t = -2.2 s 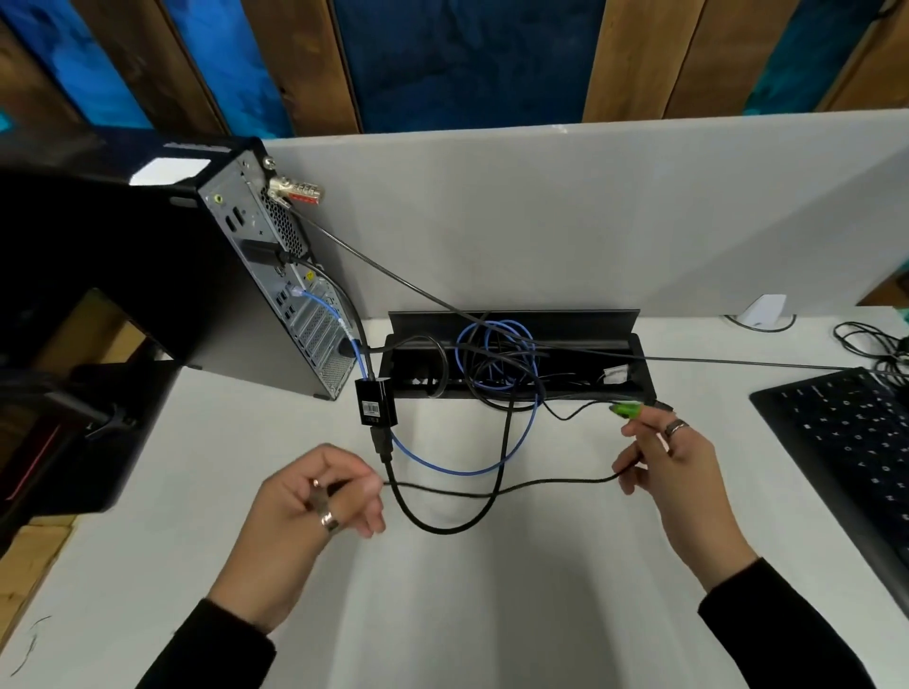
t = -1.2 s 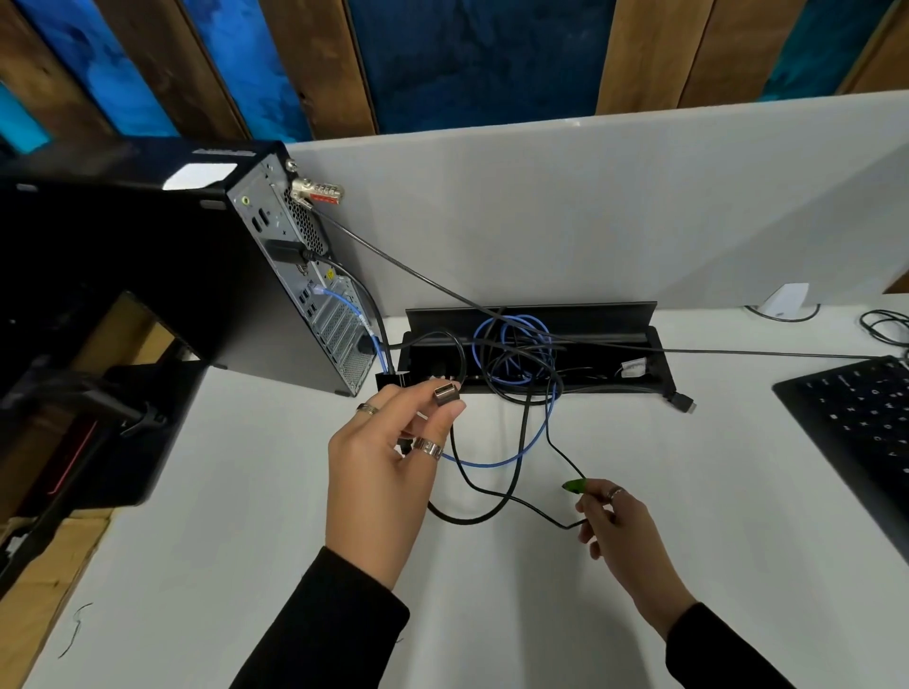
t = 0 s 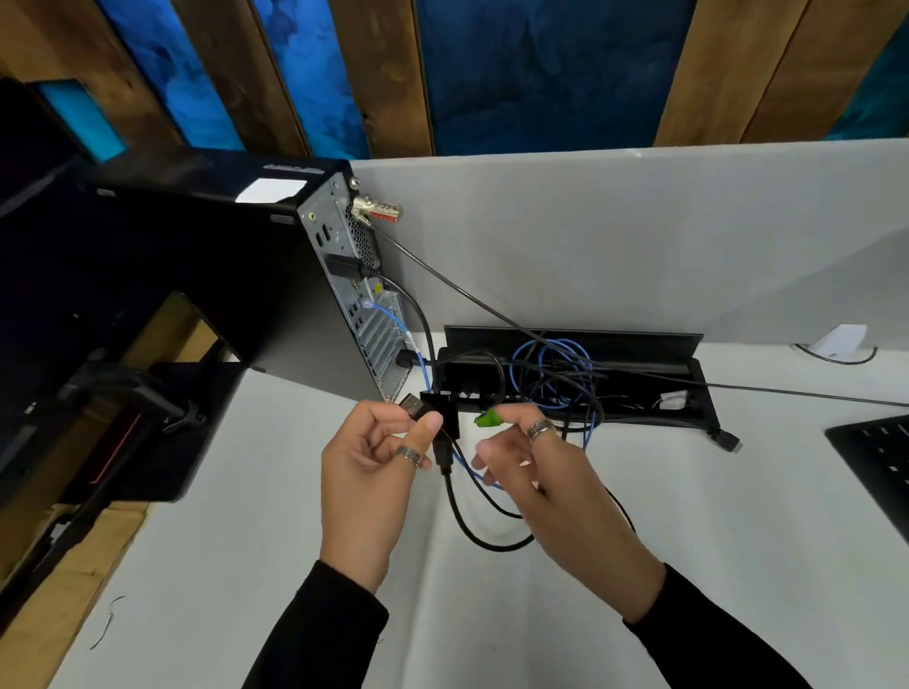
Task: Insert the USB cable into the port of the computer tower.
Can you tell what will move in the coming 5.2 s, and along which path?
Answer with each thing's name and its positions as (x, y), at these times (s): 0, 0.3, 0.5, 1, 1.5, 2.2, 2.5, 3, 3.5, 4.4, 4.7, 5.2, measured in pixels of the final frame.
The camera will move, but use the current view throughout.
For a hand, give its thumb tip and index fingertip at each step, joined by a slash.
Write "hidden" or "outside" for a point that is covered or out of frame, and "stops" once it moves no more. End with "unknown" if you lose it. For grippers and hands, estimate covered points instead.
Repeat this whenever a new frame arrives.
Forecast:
thin black USB cable: (497, 506) (403, 463) (328, 345) (305, 275) (338, 266) (360, 272) (392, 266) (355, 250) (353, 258) (350, 274) (345, 275) (524, 429)
left hand: (434, 413)/(419, 425) (394, 394)/(392, 397) (383, 374)/(390, 372) (374, 333)/(376, 332) (395, 318)/(393, 316) (398, 322)/(397, 313) (339, 256)/(330, 231) (340, 213)/(324, 167) (339, 206)/(322, 168) (327, 212)/(319, 169) stops
right hand: (479, 437)/(477, 425) (417, 419)/(419, 402) (407, 392)/(404, 391) (395, 332)/(391, 337) (408, 328)/(392, 328) (433, 326)/(422, 334) (443, 311)/(451, 325) (385, 318)/(406, 316) (381, 323)/(395, 326) (378, 332)/(393, 330) (375, 332)/(389, 332) (417, 335)/(407, 336)

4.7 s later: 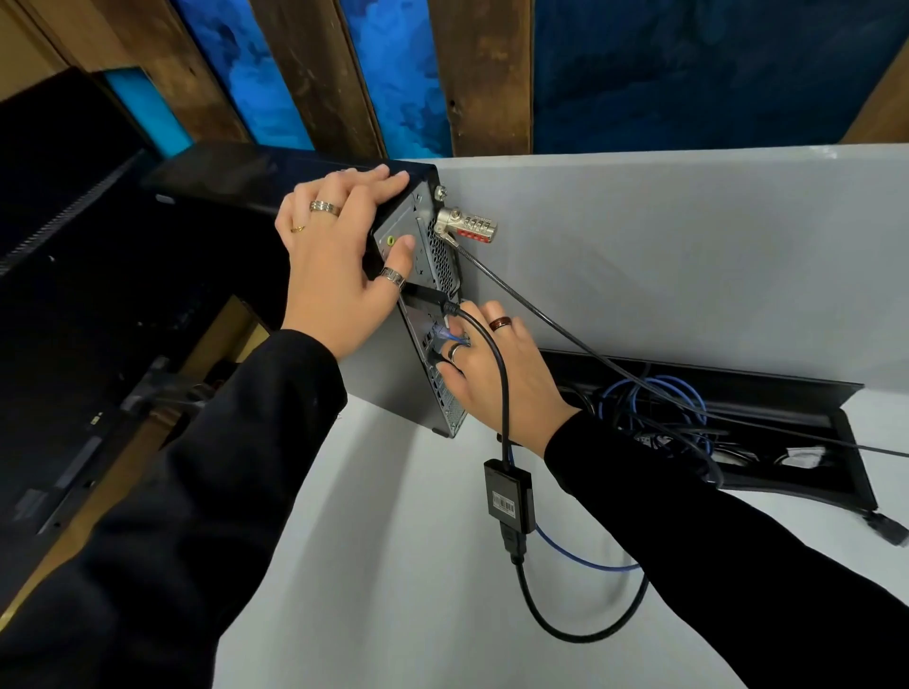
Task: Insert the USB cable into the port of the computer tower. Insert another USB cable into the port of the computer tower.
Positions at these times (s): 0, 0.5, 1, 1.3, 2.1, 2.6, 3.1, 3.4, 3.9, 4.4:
thin black USB cable: (446, 362) outside stops
thick black cable with large plug: (817, 497) (817, 497) (737, 471) (746, 503) (736, 628) (745, 627) (675, 657) (669, 667) (660, 645) (607, 578)
left hand: (408, 234)/(401, 177) (403, 239)/(395, 182) (458, 347)/(449, 281) (574, 512)/(597, 473) (707, 606)/(713, 558) (694, 608)/(705, 617) (640, 667)/outside (637, 670)/outside (625, 667)/(681, 680) (598, 589)/(623, 616)
right hand: (449, 365)/(465, 364) (503, 379)/(488, 376) (785, 478)/(763, 469) (793, 519)/(787, 488) (761, 655)/(767, 654) (831, 669)/(760, 623) (681, 610)/(669, 623) (655, 587)/(673, 647) (637, 562)/(649, 601) (636, 547)/(577, 541)

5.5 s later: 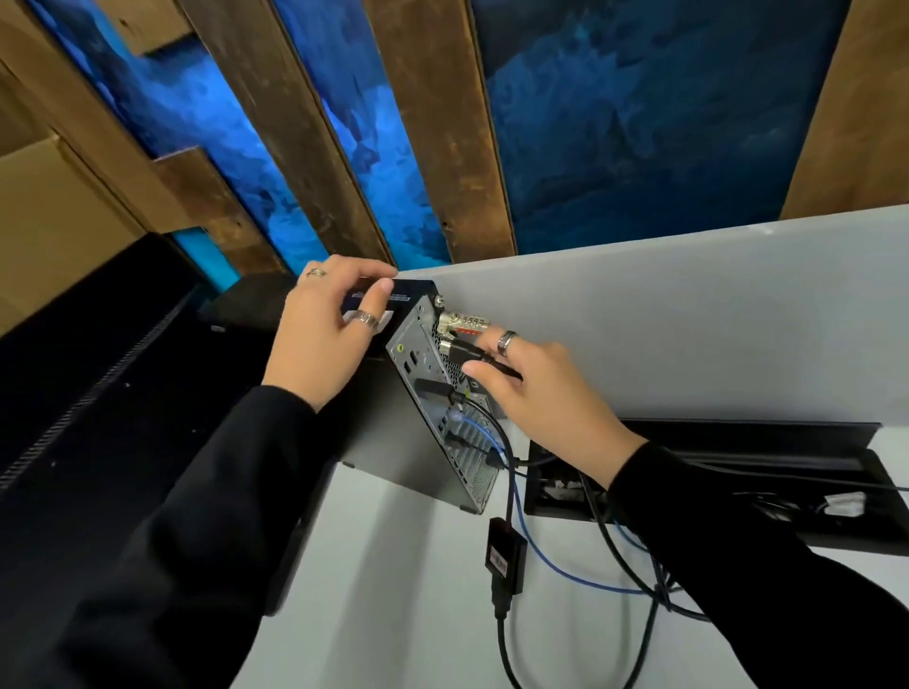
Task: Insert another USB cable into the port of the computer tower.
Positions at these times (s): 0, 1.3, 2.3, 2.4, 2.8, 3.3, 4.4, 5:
thick black cable with large plug: (596, 511) (455, 377) (592, 540) (591, 541) (558, 440) stops
black computer tower: (369, 391) (369, 391) (369, 391) (369, 391) (369, 391) (366, 388) (384, 363) (376, 362)
left hand: (384, 281)/(394, 274) (396, 278)/(417, 269) (393, 276)/(415, 268) (394, 277)/(415, 268) (393, 280)/(413, 269) (400, 276)/(415, 265) (434, 331)/(416, 243) (437, 330)/(410, 247)
right hand: (465, 360)/(456, 350) (423, 371)/(432, 367) (414, 362)/(430, 356) (419, 367)/(425, 351) (444, 514)/(441, 538) (450, 517)/(502, 511) (477, 472)/(475, 488) (446, 521)/(454, 521)

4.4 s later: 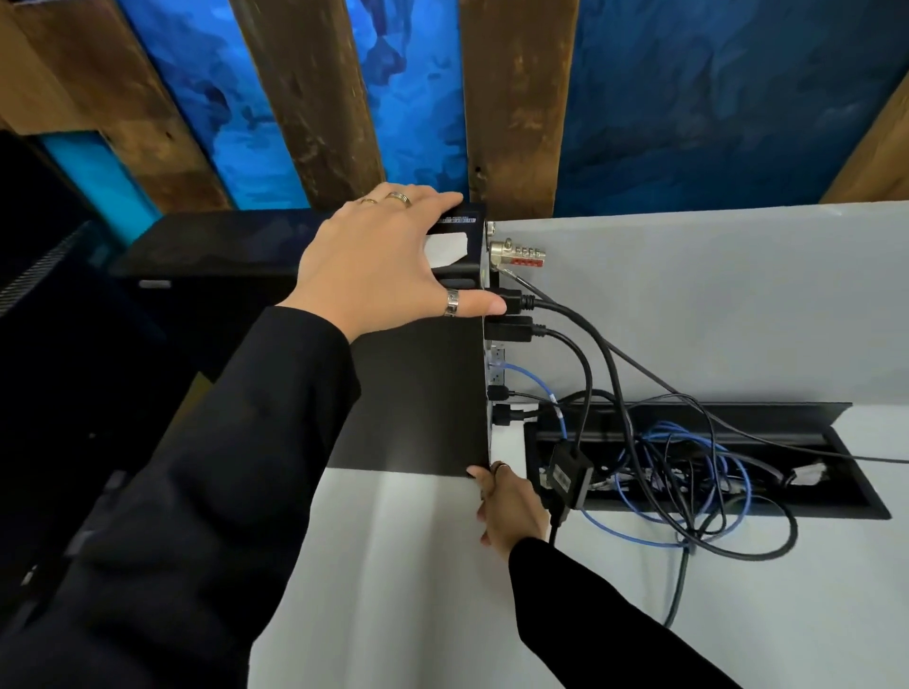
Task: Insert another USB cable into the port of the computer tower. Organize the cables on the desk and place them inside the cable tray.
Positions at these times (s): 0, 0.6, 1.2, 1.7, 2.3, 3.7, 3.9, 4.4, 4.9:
thick black cable with large plug: (625, 419) (625, 419) (625, 419) (602, 437) (574, 400) (559, 403) (568, 400) (548, 400) (545, 403)
black computer tower: (348, 341) (341, 340) (310, 344) stops
blue ethernet cable: (682, 480) (682, 480) (682, 480) (672, 478) (660, 442) (649, 433) (660, 428) (649, 442) (640, 439)
left hand: (509, 301)/(461, 187) (514, 300)/(456, 190) (611, 549)/(613, 505) (708, 584)/(654, 531) (631, 489)/(633, 485) (603, 487)/(603, 496) (663, 502)/(637, 485) (631, 474)/(610, 487) (562, 492)/(614, 495)
right hand: (482, 467)/(477, 484) (458, 527)/(465, 526) (760, 550)/(735, 537) (722, 547)/(689, 515) (686, 484)/(662, 466) (701, 467)/(679, 439) (693, 457)/(689, 427) (676, 460)/(671, 449) (651, 458)/(649, 462)

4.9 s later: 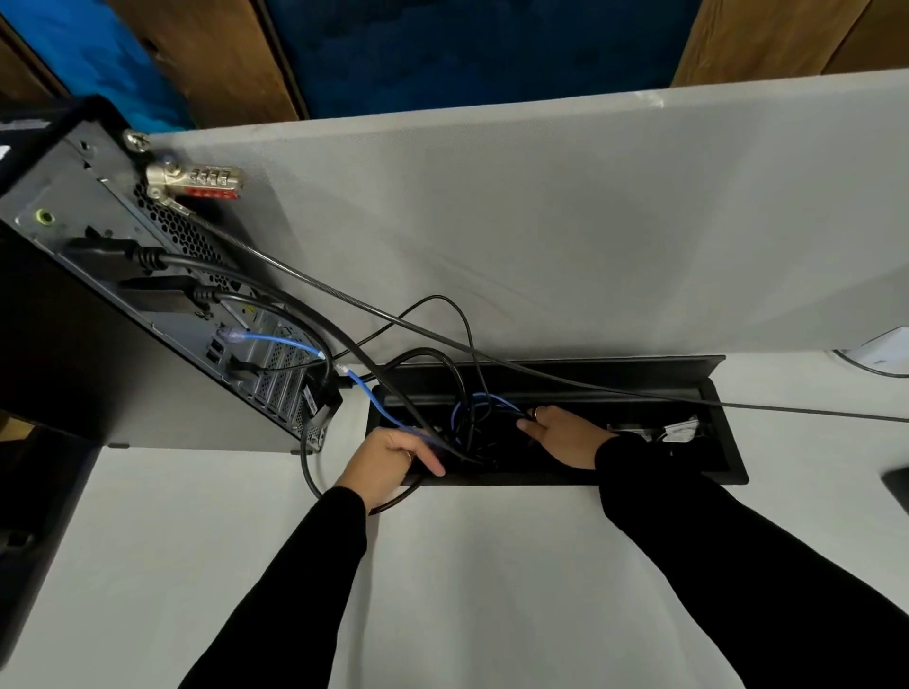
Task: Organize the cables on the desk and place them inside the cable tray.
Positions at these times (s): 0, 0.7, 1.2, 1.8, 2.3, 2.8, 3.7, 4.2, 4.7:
thick black cable with large plug: (372, 368) (358, 365) (351, 364) (349, 363) (360, 363) (369, 343) stops
blue ethernet cable: (480, 406) (489, 414) (441, 450) (437, 447) (445, 448) (382, 428) stops
black video adapter with cable: (318, 408) (318, 408) (318, 408) (318, 408) (318, 408) (318, 408) (341, 380) (420, 399) (391, 405)
left hand: (403, 465)/(445, 472) (443, 442)/(459, 449) (443, 433)/(455, 440) (450, 429)/(442, 442) (429, 430)/(444, 421) (343, 505)/(327, 480) (349, 475)/(350, 457) (393, 456)/(402, 450) (390, 434)/(395, 429)
right hand: (516, 419)/(522, 422) (519, 432)/(543, 445) (516, 414)/(524, 418) (548, 416)/(560, 445) (543, 415)/(561, 428) (497, 448)/(477, 425) (500, 430)/(491, 400) (484, 441)/(485, 428) (486, 441)/(481, 438)

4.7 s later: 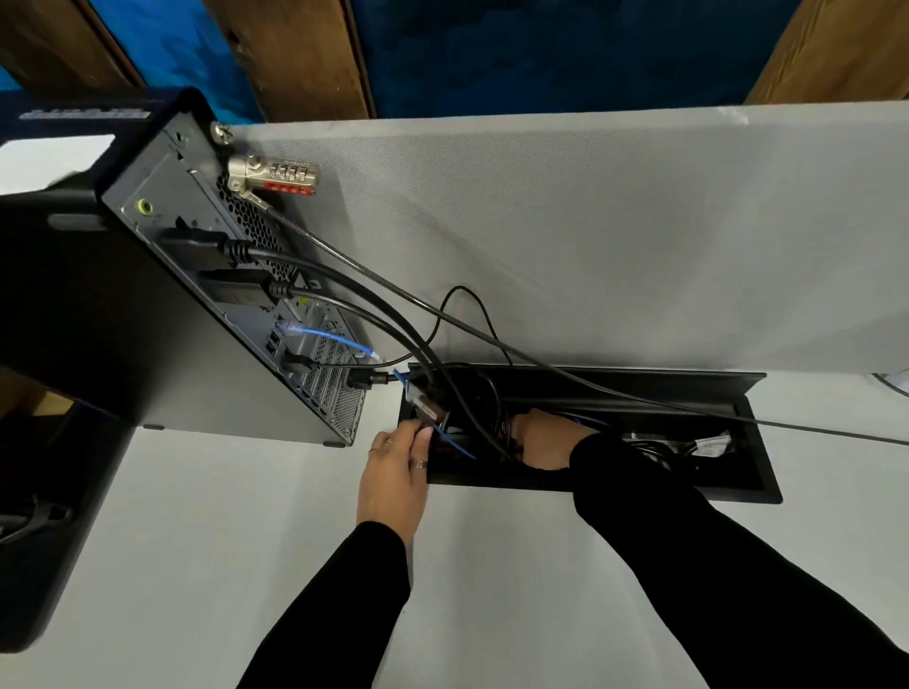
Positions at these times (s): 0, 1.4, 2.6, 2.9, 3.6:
right hand: (515, 444)/(509, 440) (454, 501)/(453, 445) (431, 449)/(442, 441) (478, 485)/(466, 461) (543, 444)/(528, 437)

